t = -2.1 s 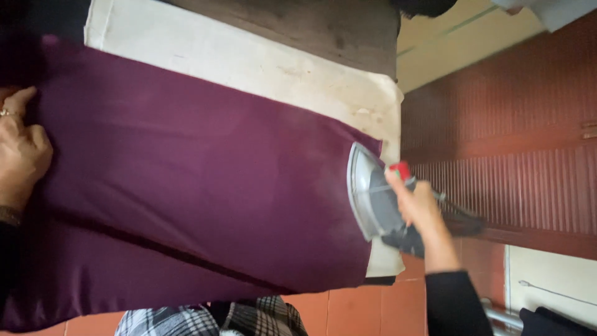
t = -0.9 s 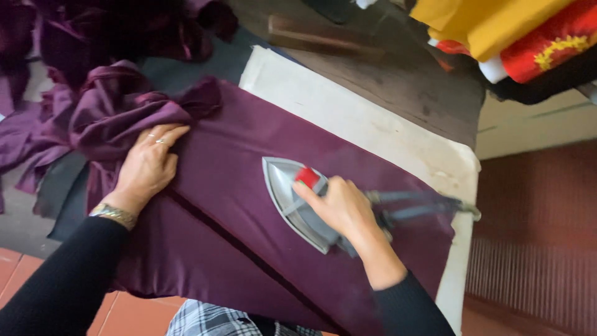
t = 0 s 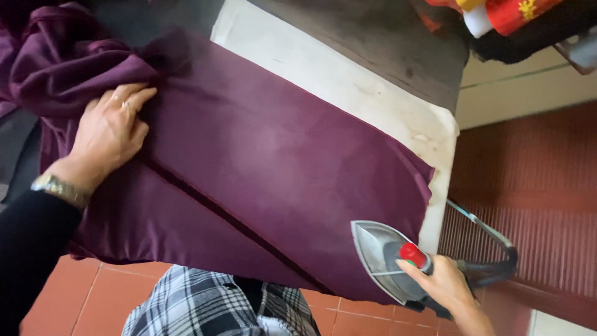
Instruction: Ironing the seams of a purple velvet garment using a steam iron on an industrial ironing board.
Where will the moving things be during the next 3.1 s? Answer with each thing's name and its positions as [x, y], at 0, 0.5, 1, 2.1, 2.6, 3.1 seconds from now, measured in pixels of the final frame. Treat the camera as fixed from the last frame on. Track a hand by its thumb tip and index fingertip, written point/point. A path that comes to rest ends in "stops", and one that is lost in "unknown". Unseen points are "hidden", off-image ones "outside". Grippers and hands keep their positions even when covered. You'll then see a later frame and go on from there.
gray steam iron with red knob: [396, 262] [359, 238] [353, 191] [251, 188] [379, 239] [400, 129]
left hand: [140, 125]/[153, 91] [113, 149]/[116, 115] [105, 148]/[110, 116] [105, 135]/[113, 112] [103, 135]/[115, 116] [100, 139]/[111, 116]
right hand: [400, 264]/[423, 279] [358, 236]/[378, 247] [347, 171]/[374, 188] [225, 185]/[275, 191] [377, 225]/[402, 249] [395, 104]/[423, 122]

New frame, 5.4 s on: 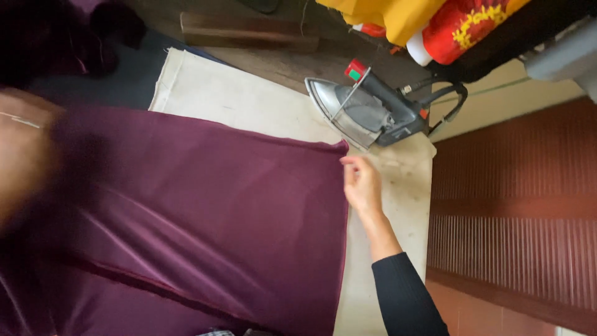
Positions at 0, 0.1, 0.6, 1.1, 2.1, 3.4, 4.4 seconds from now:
gray steam iron with red knob: [366, 108] [366, 108] [366, 108] [366, 108] [363, 118] [300, 202] [383, 119]
purple velvet garment: [168, 224] [174, 226] [181, 226] [183, 219] [158, 211] stops
left hand: [85, 137]/[51, 150] [132, 152]/[142, 136] [177, 133]/[173, 127] [174, 157]/[181, 132] [95, 234]/[93, 213] [137, 146]/[147, 129] [136, 154]/[147, 131]
right hand: [349, 167]/[341, 162] [331, 157]/[322, 152] [323, 153]/[325, 149] [340, 151]/[337, 145] [348, 80]/[363, 100] [288, 192]/[313, 200] [382, 78]/[407, 87]

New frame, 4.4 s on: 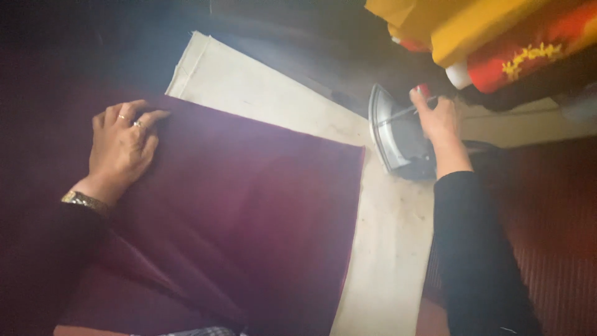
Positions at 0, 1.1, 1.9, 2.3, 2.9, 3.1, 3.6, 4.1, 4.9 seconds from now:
gray steam iron with red knob: [409, 133] [419, 144] [419, 144] [419, 144] [409, 131] [407, 135] [299, 186] [330, 191] [408, 142]
purple velvet garment: [191, 219] [161, 195] [182, 179] stops
left hand: [152, 136]/[166, 114] [60, 33]/[52, 21] [67, 180]/[22, 165] unknown
right hand: [414, 91]/[435, 102] [399, 117]/[402, 116] [334, 296]/[338, 298] [397, 235]/[399, 231] [415, 95]/[415, 117] [410, 102]/[417, 128] [292, 184]/[317, 186] [320, 195]/[353, 203] [409, 103]/[424, 133]

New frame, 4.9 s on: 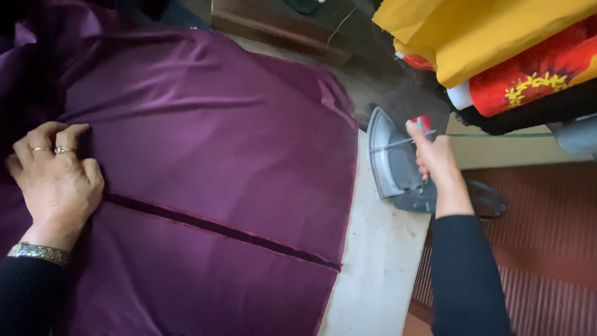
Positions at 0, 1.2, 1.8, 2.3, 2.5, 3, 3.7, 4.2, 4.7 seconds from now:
gray steam iron with red knob: [407, 164] [412, 228] [410, 164] [423, 170] stops
purple velvet garment: [182, 182] [182, 182] [182, 182] [155, 190] [151, 190] [169, 189] [177, 178] [193, 169] [190, 175]
left hand: [83, 165]/[82, 130] [86, 161]/[84, 127] [83, 157]/[79, 125] [75, 88]/[45, 51] [65, 73]/[65, 71] outside [119, 74]/[112, 42] [12, 211]/[19, 165] unknown
right hand: [408, 122]/[421, 153] [413, 189]/[420, 222] [425, 122]/[442, 132] [344, 172]/[354, 170] [346, 172]/[352, 173] [404, 123]/[405, 123] [358, 165]/[361, 160] [321, 327]/outside [337, 333]/outside

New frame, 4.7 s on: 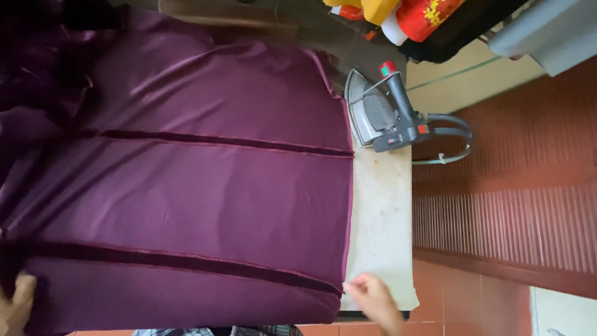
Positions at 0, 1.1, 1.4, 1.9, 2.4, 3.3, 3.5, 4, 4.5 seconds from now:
gray steam iron with red knob: [385, 111] [373, 130] [288, 172] [354, 204] [286, 206] [161, 240] [239, 249] [325, 263] [326, 205]
purple velvet garment: [182, 177] [168, 186] stops
right hand: [349, 281]/[354, 288] [376, 98]/[388, 126] [281, 169]/[303, 176] [346, 204]/[374, 209] [282, 205]/[310, 211] [150, 239]/[195, 223] [238, 249]/[269, 244] [329, 266]/[350, 263] [325, 176]/[353, 184]

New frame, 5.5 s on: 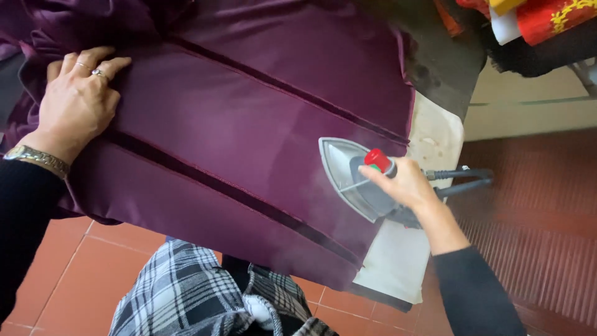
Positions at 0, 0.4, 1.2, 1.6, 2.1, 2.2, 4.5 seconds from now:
gray steam iron with red knob: [366, 181] [363, 217] [474, 99] [481, 85] stops
purple velvet garment: [215, 121] [215, 121] [215, 121] [215, 121] [229, 116] [220, 116] [238, 106]
left hand: [110, 92]/[127, 59] [116, 91]/[129, 59] [120, 93]/[132, 58] [183, 69]/[193, 38] outside outside unknown
right hand: [362, 172]/[391, 183] [361, 229]/[376, 227] [477, 81]/[473, 102] [416, 49]/[428, 38] [425, 80]/[427, 78] [427, 114]/[430, 115] [486, 14]/[502, 9]

